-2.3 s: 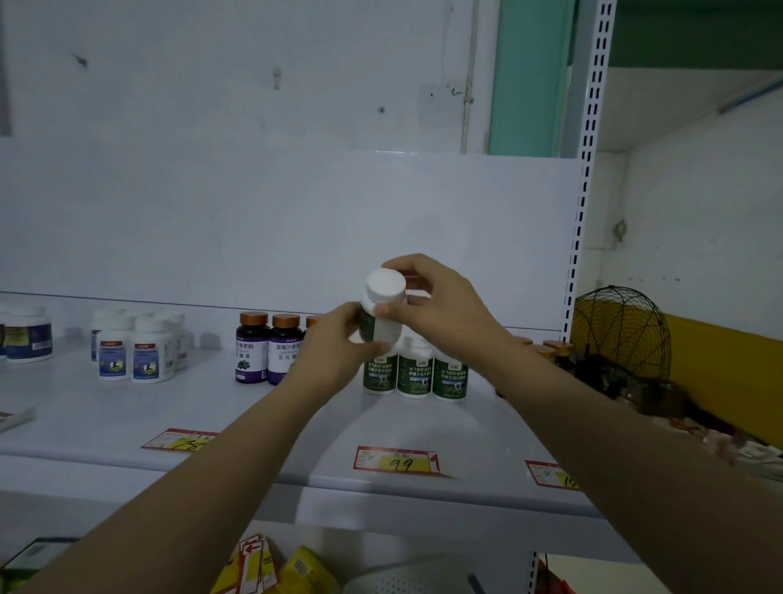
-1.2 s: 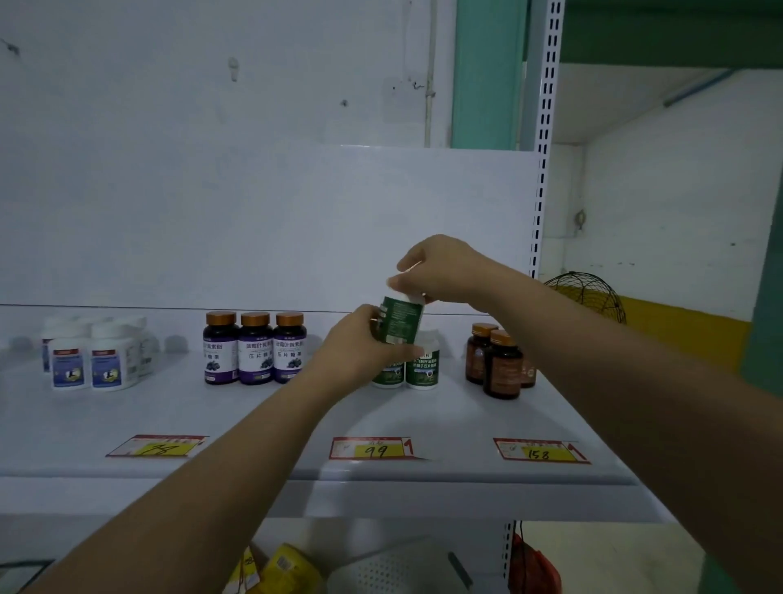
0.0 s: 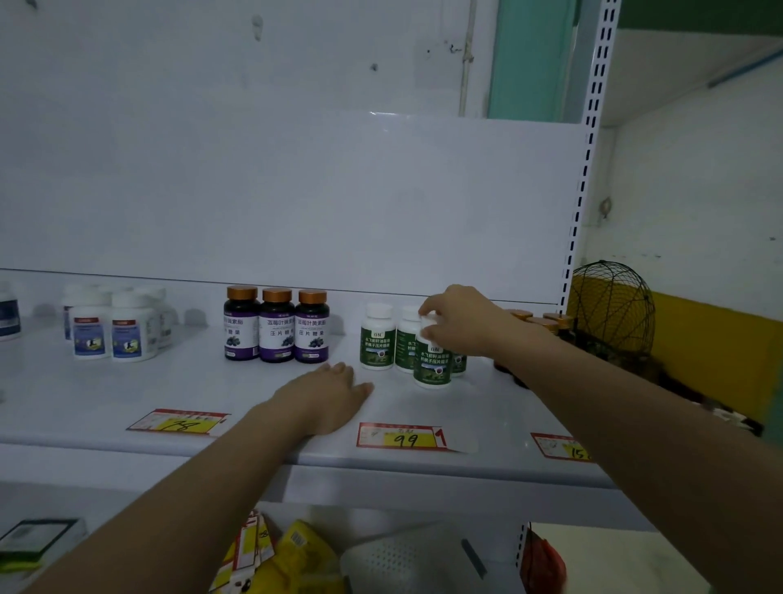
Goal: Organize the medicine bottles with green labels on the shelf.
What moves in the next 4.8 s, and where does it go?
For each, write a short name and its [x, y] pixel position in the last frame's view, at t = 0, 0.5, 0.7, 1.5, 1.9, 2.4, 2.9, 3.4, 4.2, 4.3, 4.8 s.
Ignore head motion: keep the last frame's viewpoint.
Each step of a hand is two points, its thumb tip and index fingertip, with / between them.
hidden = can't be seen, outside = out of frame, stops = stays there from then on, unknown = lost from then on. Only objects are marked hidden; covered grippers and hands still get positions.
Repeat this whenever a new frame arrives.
white medicine bottle with green label: [377, 337] [360, 339] [352, 331] [405, 290] [442, 281] [474, 273] [444, 260] [431, 279] [444, 140] [449, 128] [438, 181]
left hand: [372, 381]/[353, 368] [372, 380]/[354, 366] [369, 379]/[349, 372] [436, 331]/[401, 298] [450, 322]/[403, 283] [463, 314]/[422, 278] [446, 317]/[415, 295] [442, 319]/[418, 299] [414, 230]/[405, 168] [417, 215]/[405, 154] [436, 225]/[422, 249]
right hand: [421, 325]/[418, 305] [353, 311]/[374, 309] [349, 304]/[361, 292] [393, 256]/[400, 264] [405, 244]/[424, 254] [418, 234]/[431, 210] [406, 226]/[413, 229] [401, 232]/[408, 234] [396, 210]/[419, 141] [396, 206]/[418, 130] [384, 166]/[400, 188]

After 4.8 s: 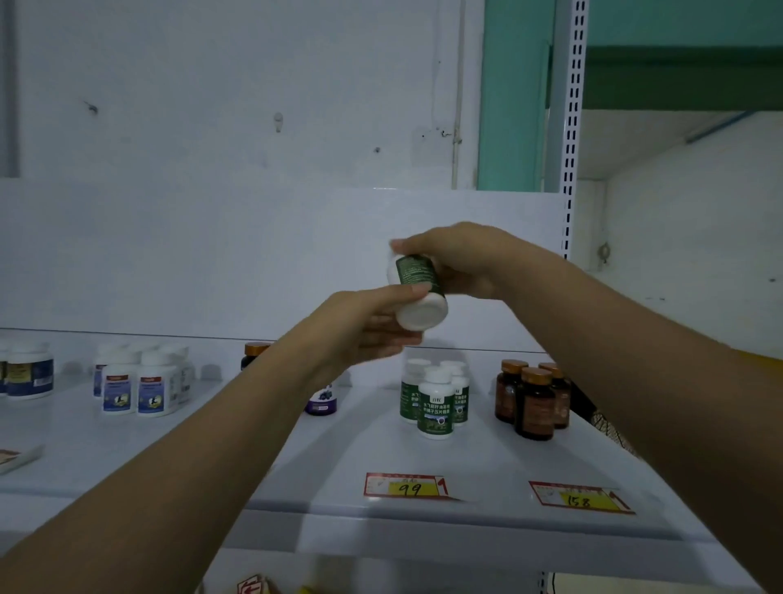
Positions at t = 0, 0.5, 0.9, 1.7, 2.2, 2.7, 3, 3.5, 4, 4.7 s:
white medicine bottle with green label: [417, 288] [383, 352] [361, 359] [362, 387] [390, 412] stops
white medicine bottle with green label: [411, 389] [411, 389] [411, 389] [411, 389] [407, 375] [403, 333] [426, 356] [432, 334] [429, 331] [443, 337]
left hand: [429, 294]/[419, 311] [407, 371]/[396, 357] [366, 417]/[352, 403] [368, 433]/[353, 413] [369, 431]/[353, 424] [423, 367]/[428, 355] [456, 385]/[424, 360] [456, 362]/[435, 358] [448, 366]/[444, 356] [462, 366]/[448, 356]
right hand: [385, 244]/[399, 260] [384, 316]/[387, 309] [352, 338]/[385, 334] [357, 362]/[394, 361] [401, 355]/[409, 342] [419, 314]/[397, 297] [407, 315]/[419, 322] [417, 299]/[421, 299] [422, 285]/[411, 284] [423, 289]/[421, 288]

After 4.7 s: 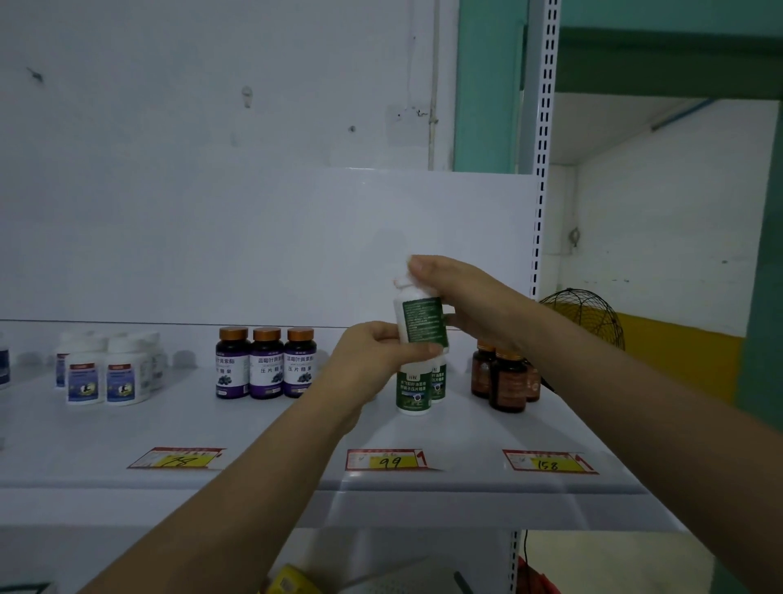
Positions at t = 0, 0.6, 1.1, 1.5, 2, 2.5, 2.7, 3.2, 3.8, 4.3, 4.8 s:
white medicine bottle with green label: [421, 315] [408, 305] [401, 316] [420, 280] [418, 324] [388, 313] [380, 335] [376, 370] [389, 377] stops
white medicine bottle with green label: [438, 377] [438, 377] [438, 377] [438, 377] [438, 377] [438, 377] [438, 377] [438, 377] [436, 370] [427, 291] [390, 334]
left hand: [439, 343]/[426, 334] [427, 339]/[398, 325] [415, 346]/[406, 322] [418, 296]/[406, 246] [435, 347]/[399, 342] [362, 387]/[338, 367] [357, 412]/[333, 401] [358, 412]/[334, 393] [358, 412]/[334, 399] [387, 368]/[369, 336] [419, 355]/[391, 342]
right hand: [401, 268]/[398, 268] [410, 269]/[402, 281] [394, 290]/[395, 288] [402, 292]/[419, 245] [405, 289]/[410, 300] [389, 289]/[391, 278] [383, 315]/[384, 300] [386, 345]/[391, 341] [432, 344]/[436, 346] [435, 256]/[424, 254] [381, 297]/[399, 287]

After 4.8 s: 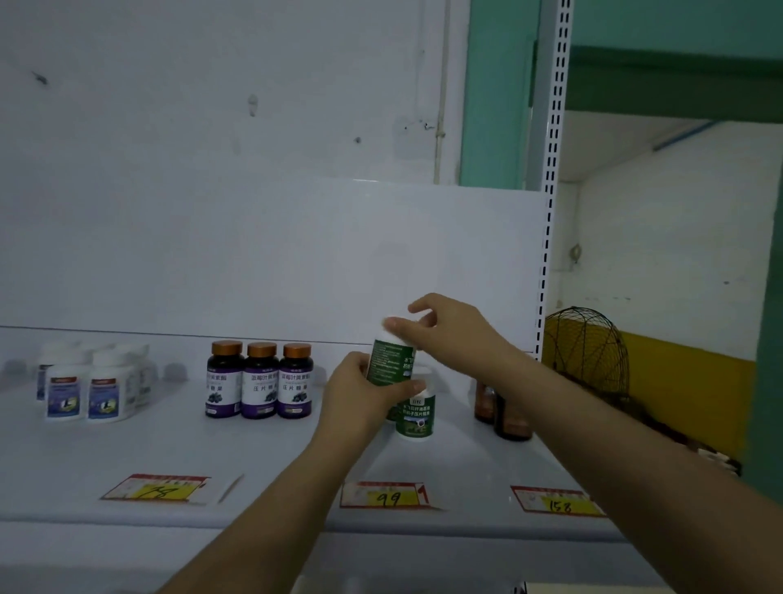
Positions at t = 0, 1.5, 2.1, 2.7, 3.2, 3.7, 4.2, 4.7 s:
white medicine bottle with green label: [393, 356] [401, 325] [408, 329] [410, 340] [410, 347] [420, 332] [437, 326] [444, 339]
left hand: [422, 379]/[393, 363] [431, 359]/[396, 348] [419, 368]/[416, 353] [422, 372]/[395, 354] [432, 384]/[409, 364] [417, 358]/[411, 299] [461, 353]/[419, 342] [463, 383]/[440, 362]
right hand: [384, 316]/[402, 305] [396, 298]/[390, 298] [406, 296]/[393, 302] [403, 299]/[394, 312] [402, 318]/[397, 329] [403, 358]/[422, 294] [443, 302]/[425, 305] [448, 300]/[430, 312]

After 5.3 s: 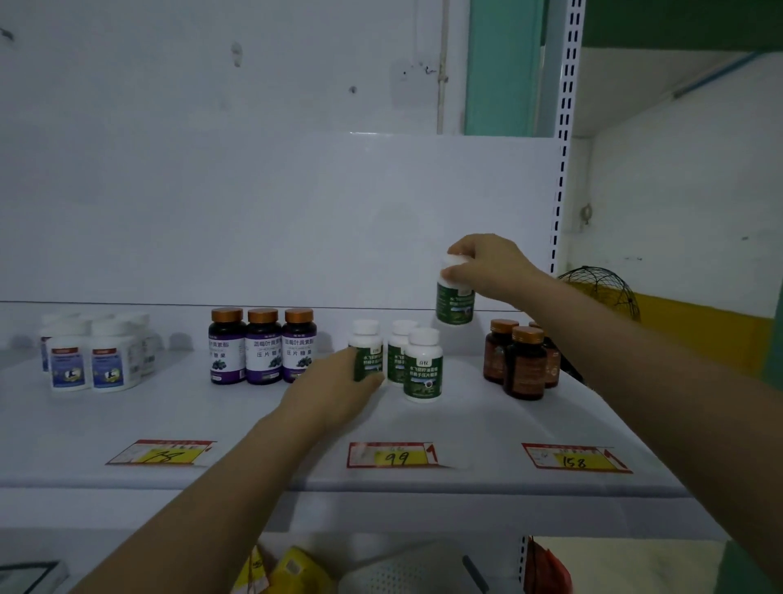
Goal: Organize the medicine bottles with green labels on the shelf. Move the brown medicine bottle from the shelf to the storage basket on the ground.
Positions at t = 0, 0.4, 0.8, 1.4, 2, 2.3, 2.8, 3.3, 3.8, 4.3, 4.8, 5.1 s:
white medicine bottle with green label: [455, 290] [446, 355] [446, 357] [453, 348] [453, 348] [453, 348] [453, 348] [453, 348] [453, 348] hidden hidden hidden
brown medicine bottle with orange cap: [525, 363] [525, 363] [525, 363] [525, 363] [552, 364] [576, 347] [599, 341] [609, 333] [612, 314] [554, 312] [242, 381] outside
left hand: [388, 366]/[373, 347] [369, 395]/[353, 385] [368, 396]/[353, 381] [410, 381]/[391, 391] [502, 393]/[476, 378] [573, 386]/[564, 376] [615, 377]/[588, 363] [608, 373]/[595, 345] [628, 334]/[603, 323] [560, 338]/[518, 316] [244, 390]/[202, 405] outside
right hand: [444, 267]/[447, 250] [431, 321]/[436, 328] [432, 321]/[431, 330] [524, 307]/[521, 297] [528, 335]/[522, 322] [548, 309]/[527, 299] [554, 294]/[543, 304] [557, 281]/[562, 295] [575, 261]/[562, 281] [531, 267]/[515, 251] [193, 324]/[242, 319] outside

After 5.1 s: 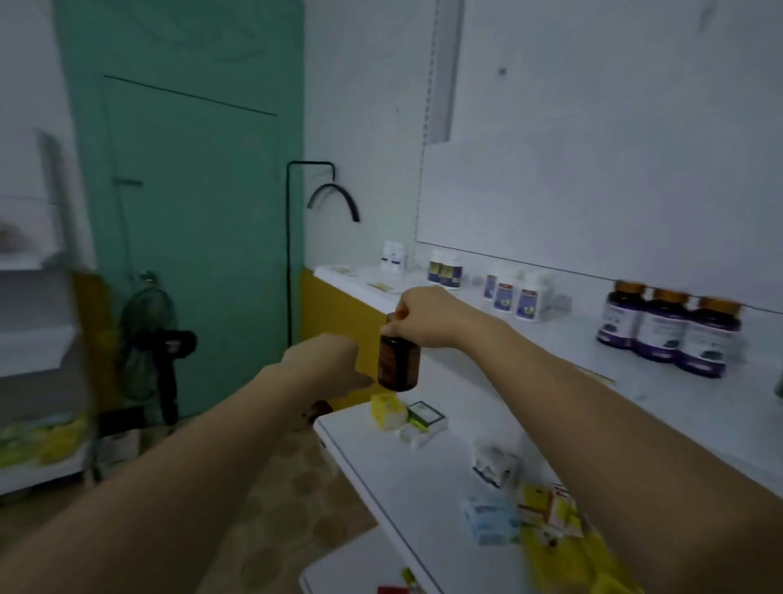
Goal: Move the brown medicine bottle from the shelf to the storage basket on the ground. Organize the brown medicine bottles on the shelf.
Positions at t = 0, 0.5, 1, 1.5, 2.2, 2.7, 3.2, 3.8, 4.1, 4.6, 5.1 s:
brown medicine bottle with orange cap: [399, 354] [279, 357] [272, 328] [272, 314] [313, 350] [332, 412] [338, 449] [327, 411] [327, 411] hidden hidden
left hand: [377, 378]/[350, 375] [265, 383]/[254, 375] [258, 349]/[250, 345] [267, 331]/[265, 329] [306, 353]/[305, 353] [320, 411]/[321, 411] [320, 441]/[321, 442] [315, 388]/[317, 388] [308, 320]/[305, 320] [321, 255]/[322, 255] [348, 241]/[358, 241]
right hand: [377, 328]/[402, 328] [273, 346]/[286, 340] [264, 324]/[270, 325] [270, 312]/[277, 312] [313, 346]/[315, 346] [332, 407]/[334, 408] [337, 446]/[339, 445] [324, 386]/[329, 385] [320, 312]/[326, 310] [333, 243]/[340, 241] [362, 226]/[373, 225]

